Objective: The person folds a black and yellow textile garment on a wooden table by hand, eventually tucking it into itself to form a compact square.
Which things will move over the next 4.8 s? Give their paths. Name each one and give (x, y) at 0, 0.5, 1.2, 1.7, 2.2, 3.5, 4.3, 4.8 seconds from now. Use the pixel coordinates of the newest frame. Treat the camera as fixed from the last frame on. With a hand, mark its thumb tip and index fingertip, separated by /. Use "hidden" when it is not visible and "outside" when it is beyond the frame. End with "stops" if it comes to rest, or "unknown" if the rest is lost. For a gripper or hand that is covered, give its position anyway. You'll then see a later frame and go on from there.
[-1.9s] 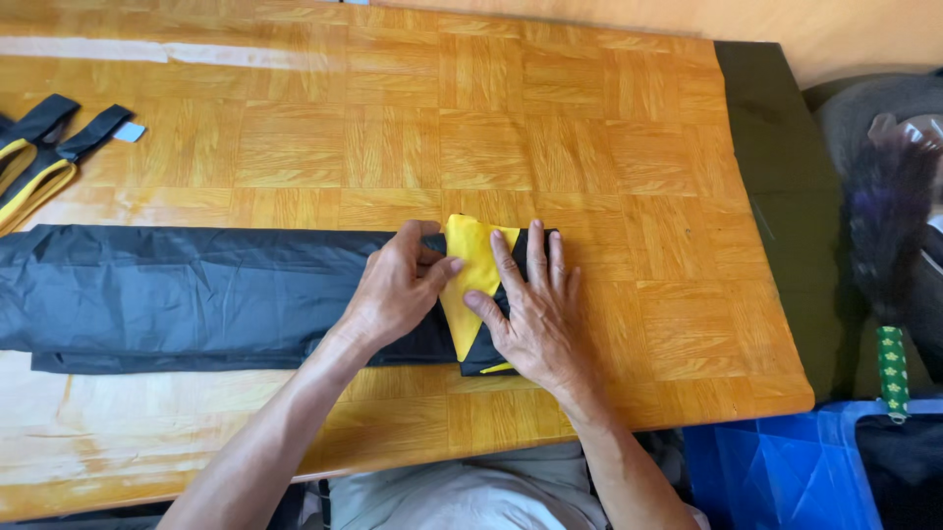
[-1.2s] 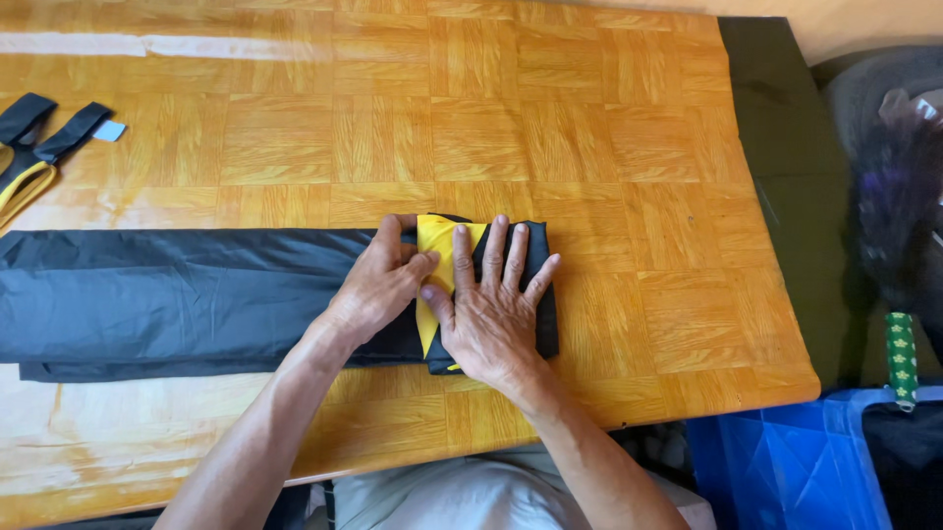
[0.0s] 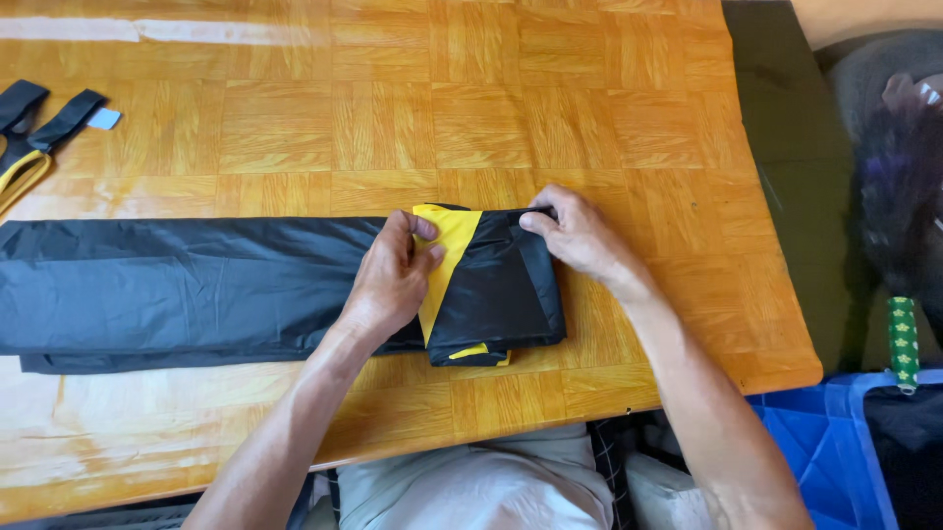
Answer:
black and yellow garment: (268, 289) (262, 294) (348, 297) (371, 284) (376, 282) (368, 285) (360, 289) (355, 290)
left hand: (437, 251)/(429, 239) (423, 257)/(403, 223) (500, 337)/(491, 263) (488, 277)/(474, 240) (527, 255)/(526, 244) (506, 225)/(513, 217) (517, 264)/(518, 212) (510, 261)/(512, 209)
right hand: (521, 221)/(529, 212) (423, 287)/(415, 229) (509, 272)/(501, 221) (508, 274)/(508, 219) (525, 264)/(535, 202) (516, 275)/(510, 224) (645, 206)/(630, 203) (608, 209)/(611, 208)

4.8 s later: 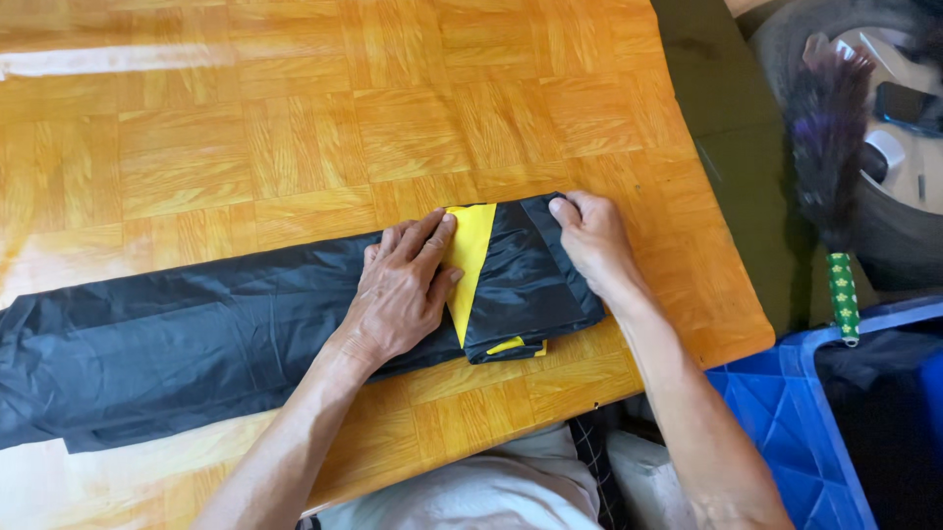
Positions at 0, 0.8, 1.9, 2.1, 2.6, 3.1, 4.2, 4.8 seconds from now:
black and yellow garment: (299, 324) (289, 326) (300, 325) (312, 322) (327, 326) (328, 322) (337, 322) (357, 318)
left hand: (457, 273)/(453, 219) (447, 278)/(447, 216) (446, 321)/(417, 254) (448, 327)/(416, 261) (296, 314)/(223, 265) (322, 320)/(197, 276) (302, 337)/(215, 286) outside
right hand: (554, 202)/(558, 200) (455, 256)/(485, 193) (445, 273)/(451, 216) (446, 278)/(448, 220) (445, 279)/(447, 219) (425, 296)/(438, 222) (413, 327)/(439, 222) (417, 331)/(437, 224)

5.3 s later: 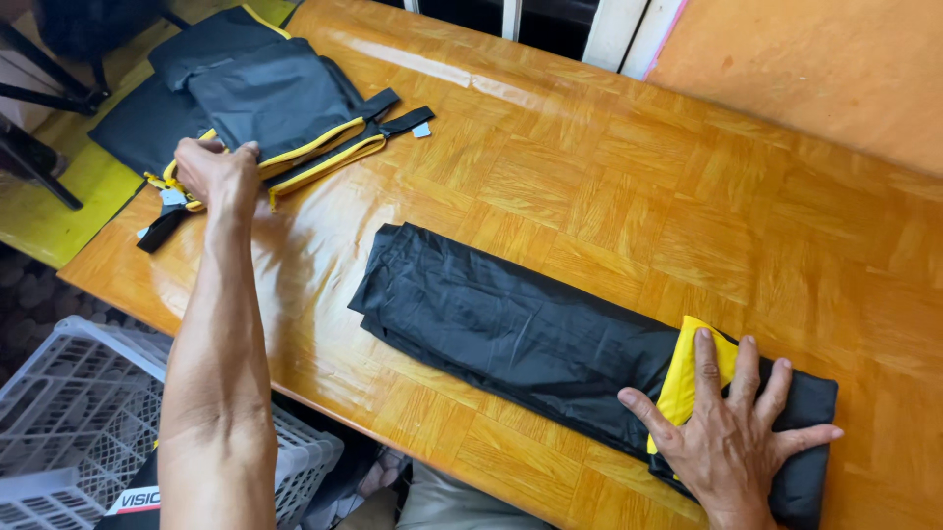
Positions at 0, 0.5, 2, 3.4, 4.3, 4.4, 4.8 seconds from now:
black pouch with yellow zipper: (276, 100) (344, 56) (773, 273) (765, 247) stops
left hand: (252, 146)/(215, 149) (404, 49)/(394, 19) (706, 297)/(726, 283) (721, 377)/(686, 321) (701, 400)/(680, 379) (705, 405)/(722, 351) (710, 399)/(719, 354)
right hand: (625, 404)/(701, 333) (628, 402)/(710, 333) (637, 395)/(731, 329) (636, 405)/(769, 344) (690, 415)/(761, 360) (689, 411)/(762, 359) (678, 413)/(764, 356)

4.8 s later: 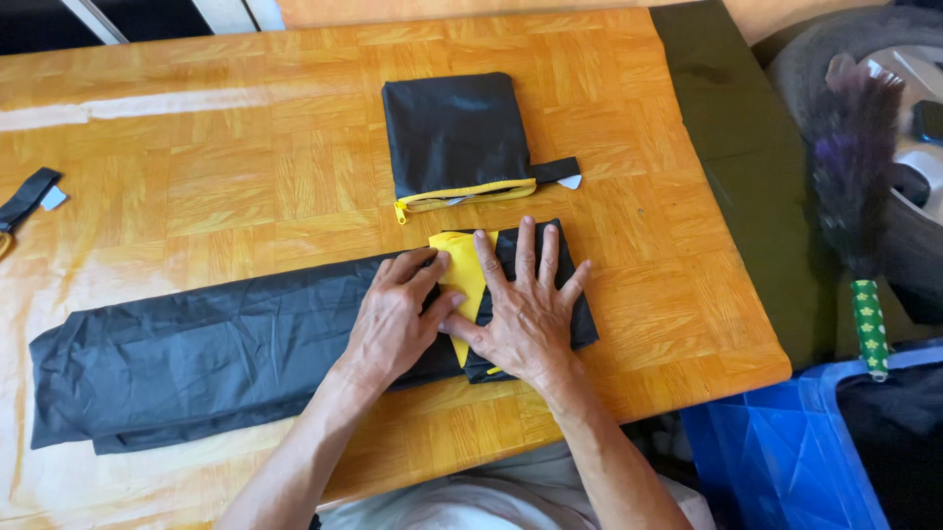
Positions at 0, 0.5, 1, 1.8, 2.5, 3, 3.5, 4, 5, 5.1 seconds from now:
black and yellow garment: (317, 336) (316, 336) (316, 333) (308, 337) (300, 341) (244, 351) (226, 353) (239, 362) (330, 319) (327, 319)
left hand: (459, 296)/(447, 255) (464, 294)/(450, 254) (465, 292)/(453, 250) (469, 334)/(453, 257) (438, 314)/(445, 274) (350, 267)/(375, 252) (348, 280)/(323, 303) (345, 393)/(289, 327) (394, 386)/(369, 383) (396, 380)/(372, 387)
right hand: (444, 324)/(479, 235) (485, 281)/(521, 225) (475, 296)/(505, 225) (536, 301)/(611, 232) (433, 354)/(484, 334) (439, 376)/(426, 311) (360, 389)/(384, 284) (340, 320)/(344, 252) (393, 304)/(408, 231) (389, 313)/(400, 235)

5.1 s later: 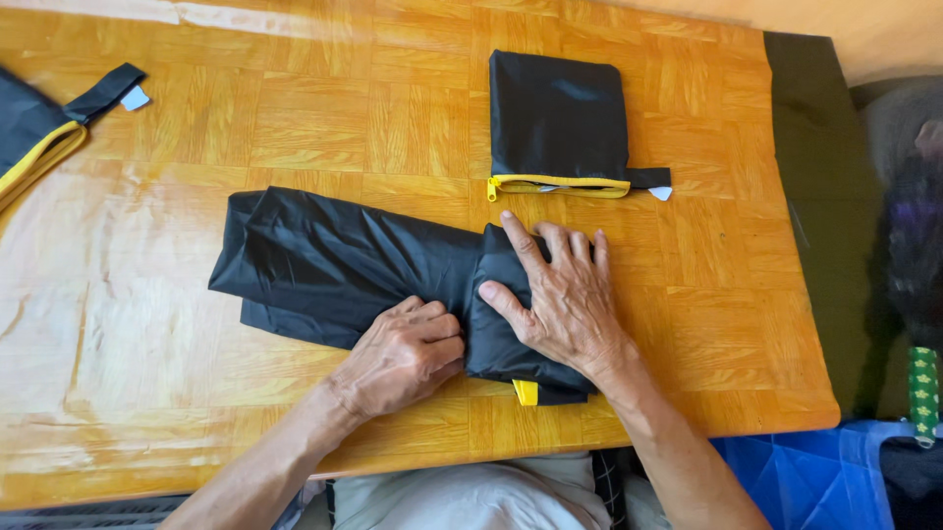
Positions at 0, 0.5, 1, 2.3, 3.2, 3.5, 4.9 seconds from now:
black and yellow garment: (415, 284) (411, 289) (442, 285) stops
left hand: (473, 359)/(447, 361) (484, 362)/(489, 309) (517, 356)/(516, 291) (528, 321)/(535, 247) (533, 332)/(531, 251) (533, 337)/(526, 246) (522, 332)/(514, 291)
right hand: (483, 291)/(506, 213) (483, 293)/(513, 209) (530, 287)/(565, 236) (583, 230)/(598, 230) (537, 268)/(567, 218) (528, 275)/(541, 222) (505, 282)/(508, 227)

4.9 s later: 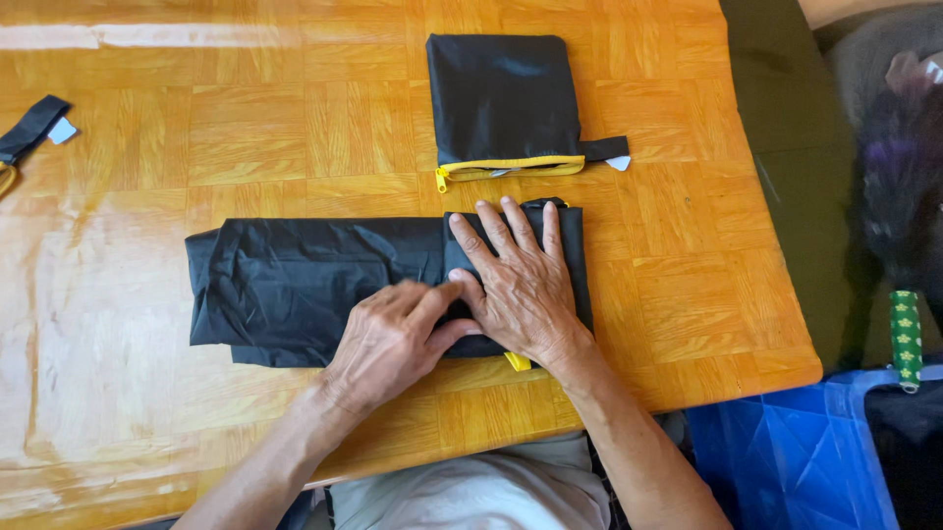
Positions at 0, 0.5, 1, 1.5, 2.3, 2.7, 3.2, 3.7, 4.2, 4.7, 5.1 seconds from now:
black and yellow garment: (390, 287) (400, 283) (405, 282) (409, 278) (404, 278) (399, 282) (403, 287) (405, 286) (403, 286) (410, 281) (410, 279)
left hand: (474, 325)/(462, 284) (488, 327)/(473, 252) (494, 337)/(467, 224) (486, 307)/(482, 229) (490, 305)/(486, 232) (492, 313)/(484, 230) (488, 348)/(475, 261) (490, 342)/(472, 258) (490, 342)/(470, 261) (378, 355)/(324, 356) (343, 300)/(257, 314)
right hand: (457, 275)/(453, 218) (469, 272)/(459, 213) (467, 273)/(478, 200) (550, 196)/(562, 199) (546, 193)/(591, 154) (461, 284)/(471, 209) (458, 292)/(466, 216) (495, 251)/(525, 195) (462, 268)/(448, 217) (461, 263)/(457, 219) (463, 263)/(463, 216)

